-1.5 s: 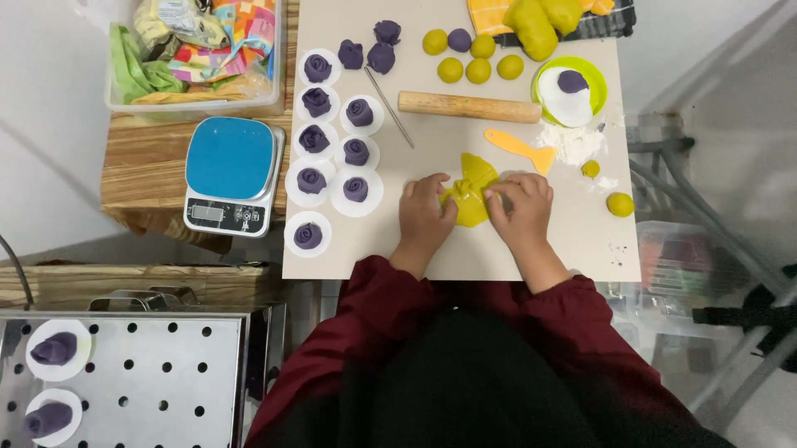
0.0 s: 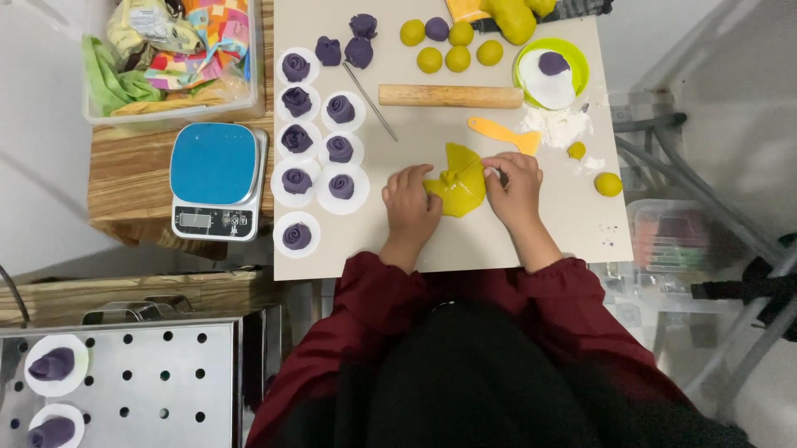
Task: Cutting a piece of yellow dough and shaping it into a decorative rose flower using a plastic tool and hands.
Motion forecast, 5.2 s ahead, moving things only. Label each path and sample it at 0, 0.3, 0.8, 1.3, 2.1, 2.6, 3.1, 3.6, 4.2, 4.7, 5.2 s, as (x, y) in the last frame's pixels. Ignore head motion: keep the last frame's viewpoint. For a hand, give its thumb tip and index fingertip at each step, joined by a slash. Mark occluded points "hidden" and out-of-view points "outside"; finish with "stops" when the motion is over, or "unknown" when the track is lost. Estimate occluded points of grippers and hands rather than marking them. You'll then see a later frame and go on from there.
left hand: (428, 198)/(430, 169) (428, 196)/(430, 169) (428, 196)/(431, 171) (431, 195)/(435, 172) (470, 169)/(473, 164) (448, 162)/(469, 157) (457, 157)/(463, 158) (456, 159)/(458, 160) (448, 157)/(452, 162) (445, 165)/(447, 168) (443, 164)/(445, 169)
right hand: (489, 171)/(483, 166) (481, 174)/(483, 159) (483, 172)/(486, 171) (478, 171)/(480, 170) (474, 176)/(475, 169) (477, 184)/(483, 187) (474, 179)/(477, 179) (471, 178)/(475, 170) (465, 172)/(467, 164) (464, 177)/(461, 155) (465, 178)/(460, 152)

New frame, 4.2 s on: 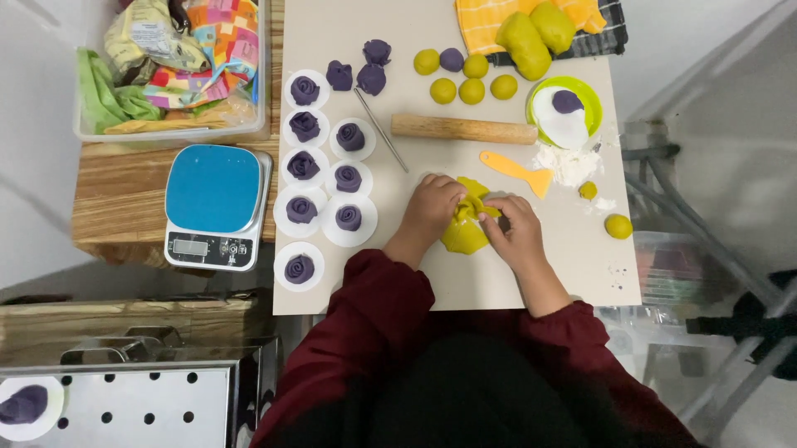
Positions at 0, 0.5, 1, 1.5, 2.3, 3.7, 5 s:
left hand: (460, 192)/(464, 197) (457, 200)/(459, 203) (457, 200)/(458, 205) (457, 204)/(456, 207) (459, 203)/(461, 210) (452, 228)/(457, 211) (457, 231)/(453, 213)
right hand: (481, 212)/(483, 204) (479, 216)/(477, 195) (480, 217)/(476, 192) (475, 218)/(472, 194) (475, 215)/(472, 187) (489, 223)/(492, 201) (480, 236)/(475, 226)

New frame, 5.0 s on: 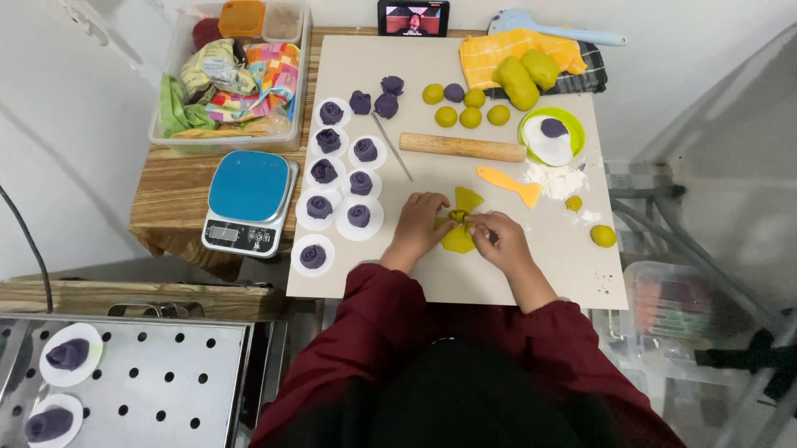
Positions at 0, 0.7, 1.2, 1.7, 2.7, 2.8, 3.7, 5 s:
left hand: (451, 224)/(448, 208) (467, 239)/(452, 229) (457, 227)/(452, 227) (454, 225)/(452, 226) (451, 219)/(447, 226) stops
right hand: (471, 230)/(466, 221) (468, 227)/(463, 223) (477, 217)/(470, 210) (468, 221)/(460, 210) (465, 223)/(468, 207) (465, 224)/(468, 208) (465, 220)/(470, 200) (461, 222)/(469, 195)

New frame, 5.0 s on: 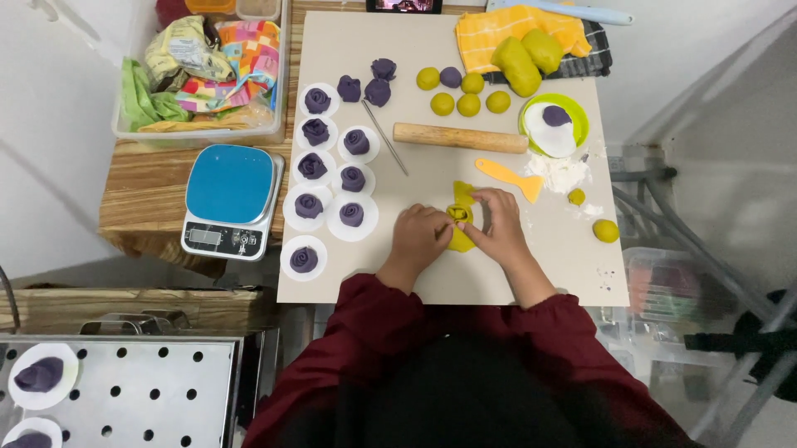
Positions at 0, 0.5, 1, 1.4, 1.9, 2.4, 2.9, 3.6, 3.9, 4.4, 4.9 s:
left hand: (449, 225)/(446, 230) (451, 226)/(442, 240) (444, 220)/(444, 224) (447, 219)/(445, 226) (446, 220)/(444, 227) (443, 219)/(441, 229) (441, 217)/(440, 227) (441, 211)/(441, 219) (438, 217)/(437, 212) (438, 218)/(436, 219) (442, 214)/(443, 201)
right hand: (463, 223)/(471, 194) (462, 225)/(468, 197) (459, 230)/(470, 200) (455, 228)/(471, 192) (454, 230)/(468, 198) (443, 250)/(456, 214) (450, 252)/(460, 218) (461, 248)/(474, 213) (458, 250)/(463, 219) stops

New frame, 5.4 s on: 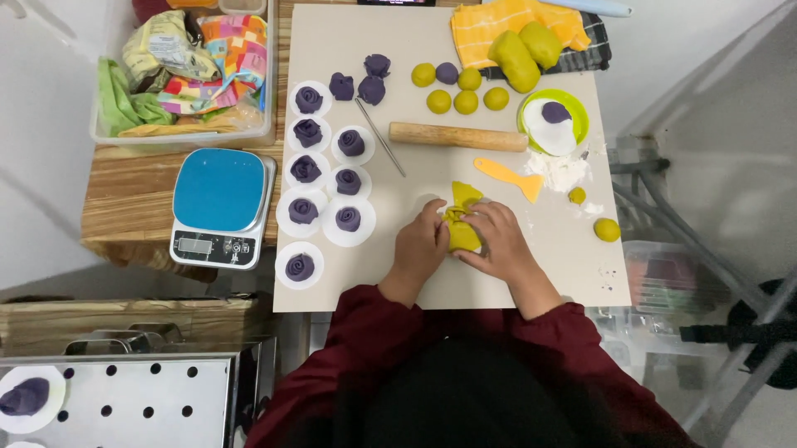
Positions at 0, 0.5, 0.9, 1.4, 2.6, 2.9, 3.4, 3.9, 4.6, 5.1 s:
right hand: (453, 252)/(462, 218) (441, 247)/(460, 239) (439, 240)/(456, 235) (455, 234)/(460, 235) (463, 229)/(467, 230) (460, 231)/(465, 232) (462, 228)/(472, 229) (464, 226)/(471, 227) (466, 227)/(479, 224) (464, 228)/(479, 221)

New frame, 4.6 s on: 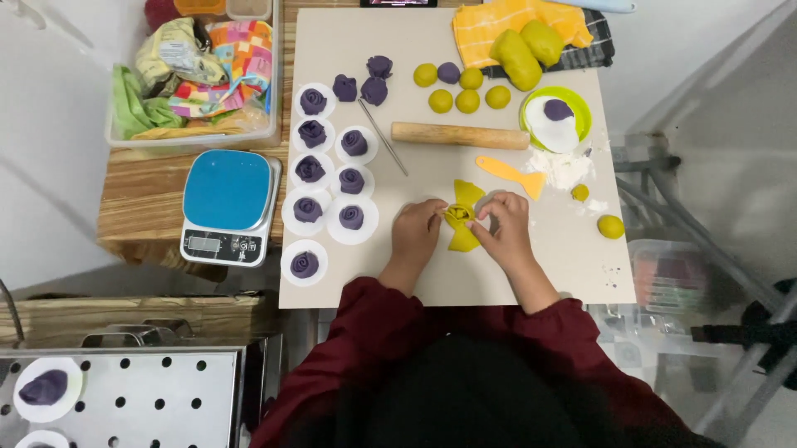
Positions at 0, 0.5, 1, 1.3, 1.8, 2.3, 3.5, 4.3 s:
left hand: (436, 215)/(443, 204) (440, 216)/(451, 206) (439, 224)/(451, 202) (436, 219)/(444, 202) (449, 232)/(449, 202) (451, 231)/(448, 202) (455, 189)/(459, 182) (462, 188)/(463, 188)
right hand: (470, 223)/(482, 220) (467, 224)/(482, 216) (470, 223)/(480, 217) (477, 220)/(483, 216) (479, 217)/(485, 214) (480, 207)/(488, 190) (474, 187)/(476, 189) (470, 186)/(474, 191)

